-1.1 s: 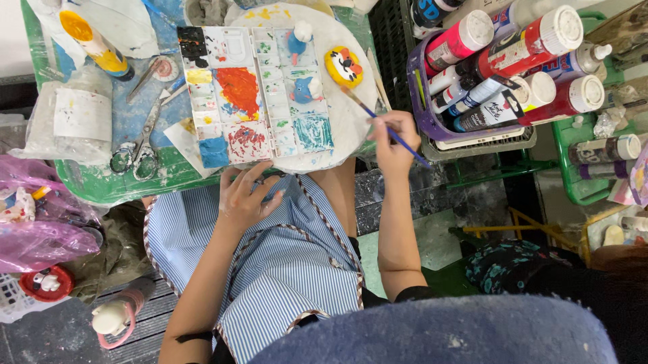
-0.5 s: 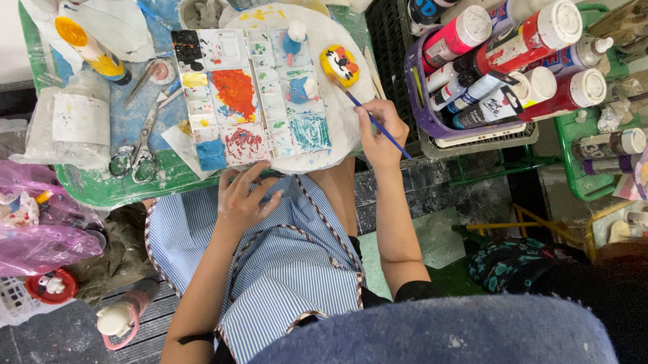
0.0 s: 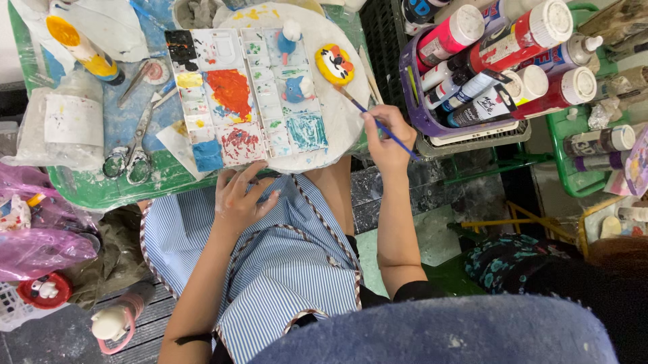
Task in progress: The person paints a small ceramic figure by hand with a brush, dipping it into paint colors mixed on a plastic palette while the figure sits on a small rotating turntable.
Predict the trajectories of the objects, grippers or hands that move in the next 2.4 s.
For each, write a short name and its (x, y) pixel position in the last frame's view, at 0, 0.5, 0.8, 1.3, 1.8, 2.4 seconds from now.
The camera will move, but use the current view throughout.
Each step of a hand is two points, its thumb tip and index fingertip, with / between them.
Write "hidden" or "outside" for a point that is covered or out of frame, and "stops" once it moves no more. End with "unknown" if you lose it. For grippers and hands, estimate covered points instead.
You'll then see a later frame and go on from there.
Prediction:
blue-handled paintbrush: (377, 122) (390, 119) (393, 119) (388, 122) (374, 116) (361, 122)
left hand: (277, 191)/(268, 181) (276, 191)/(269, 182) (276, 190)/(269, 181) (276, 191)/(269, 182) (277, 190)/(269, 183) (263, 196)/(262, 191)
right hand: (367, 115)/(374, 114) (381, 107)/(385, 108) (385, 108)/(389, 109) (380, 111)/(385, 113) (362, 105)/(370, 104) (350, 111)/(358, 110)

